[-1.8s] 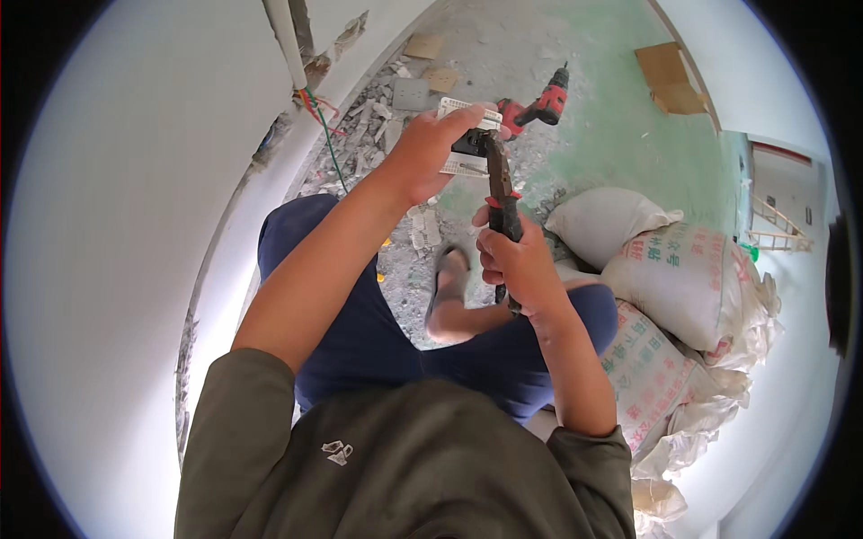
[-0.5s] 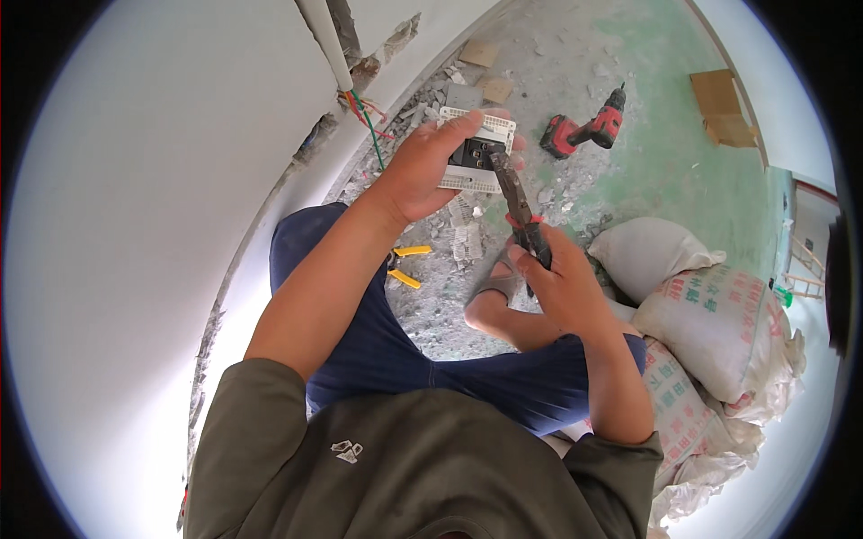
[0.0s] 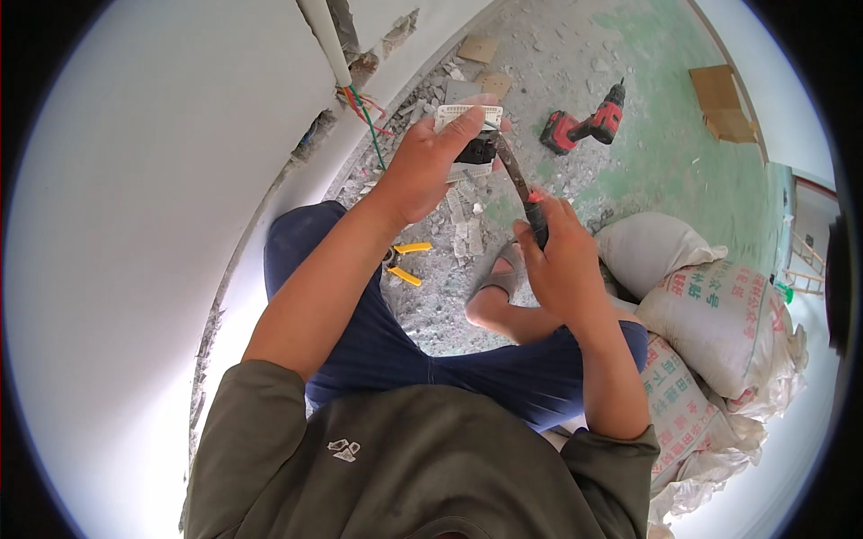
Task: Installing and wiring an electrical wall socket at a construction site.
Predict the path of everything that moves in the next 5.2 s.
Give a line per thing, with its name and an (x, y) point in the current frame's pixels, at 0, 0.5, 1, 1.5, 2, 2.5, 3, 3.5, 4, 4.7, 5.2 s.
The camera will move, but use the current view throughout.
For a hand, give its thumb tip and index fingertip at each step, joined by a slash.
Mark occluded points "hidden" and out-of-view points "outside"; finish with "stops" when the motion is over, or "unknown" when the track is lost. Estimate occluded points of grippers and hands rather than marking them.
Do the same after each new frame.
white wall socket with black back: (471, 143) (468, 141) (465, 156) (468, 159) (472, 170) (476, 179) (477, 201) (471, 207) (468, 211) (474, 203) (474, 192)
pliers with red and black handles: (527, 197) (532, 200) (529, 219) (533, 227) (521, 241) (532, 242) (532, 260) (527, 261) (524, 260) (547, 260) (542, 240)
left hand: (472, 109)/(492, 105) (475, 109)/(489, 105) (478, 116)/(498, 136) (493, 145)/(504, 141) (494, 149)/(502, 155) (495, 159)/(509, 156) (498, 178)/(508, 185) (493, 183)/(512, 194) (492, 188)/(511, 200) (487, 163)/(515, 189) (490, 157)/(514, 173)
right hand: (521, 228)/(532, 195) (532, 231)/(537, 197) (534, 254)/(535, 236) (530, 264)/(525, 267) (519, 271)/(523, 262) (532, 271)/(537, 271) (542, 287)/(539, 267) (542, 290)/(536, 266) (542, 290)/(535, 266) (555, 289)/(546, 260) (549, 269)/(542, 252)

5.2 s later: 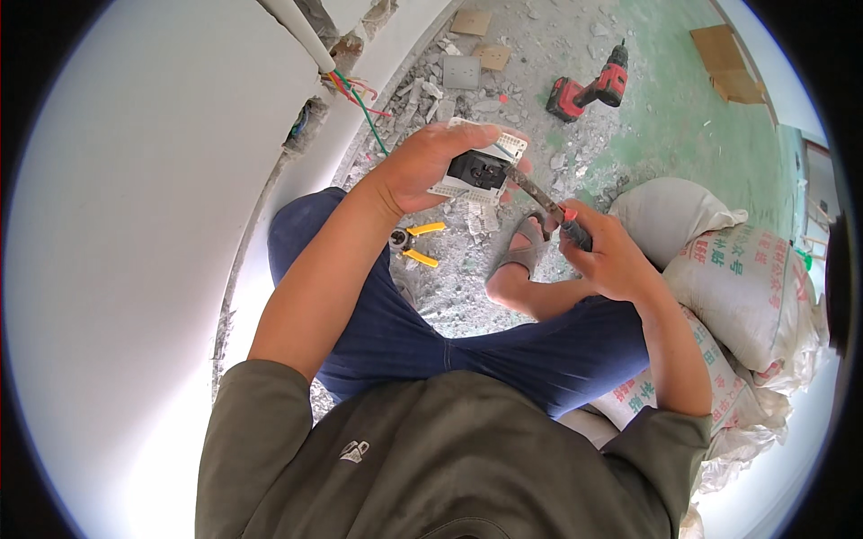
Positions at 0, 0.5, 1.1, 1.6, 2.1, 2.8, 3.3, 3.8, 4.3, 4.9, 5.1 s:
white wall socket with black back: (479, 164) (480, 153) (476, 147) (467, 150) (461, 154) (473, 126) (500, 130) (457, 123) (421, 120) (412, 120) (410, 121)
pliers with red and black handles: (556, 210) (551, 198) (564, 186) (575, 171) (542, 213) (478, 184) (510, 170) (573, 145) (520, 140) (508, 149) (510, 151)
left hand: (490, 127)/(519, 142) (496, 124)/(519, 125) (490, 115)/(516, 113) (448, 95)/(507, 109) (437, 97)/(501, 108) (440, 79)/(481, 95) (449, 61)/(512, 106) (440, 69)/(494, 111) (387, 62)/(462, 86) (383, 65)/(455, 83) (384, 65)/(452, 86)
right hand: (565, 241)/(556, 223) (571, 235)/(566, 179) (598, 218)/(592, 152) (573, 218)/(584, 162) (570, 243)/(551, 213) (480, 186)/(485, 180) (469, 173)/(471, 171) (567, 183)/(567, 167) (543, 171)/(539, 123) (522, 172)/(521, 152) (520, 189)/(515, 171)

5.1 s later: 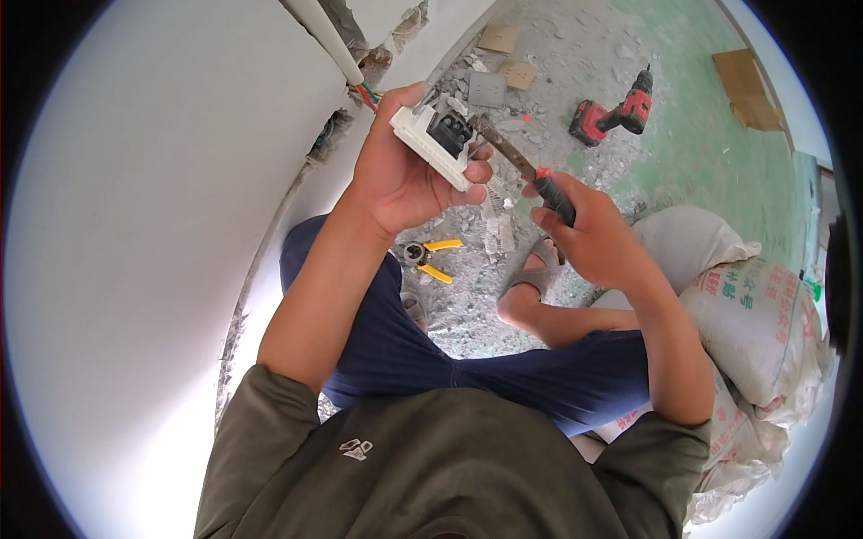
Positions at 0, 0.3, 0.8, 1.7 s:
white wall socket with black back: (437, 141) (444, 141) (423, 145) (471, 146)
pliers with red and black handles: (534, 177) (532, 171) (532, 192) (472, 201)
left hand: (414, 82)/(481, 109) (411, 74)/(481, 97) (414, 79)/(467, 119) (467, 86)/(478, 120)
right hand: (541, 216)/(537, 197) (545, 208)/(548, 170) (534, 227)/(518, 216) (475, 219)/(485, 205)

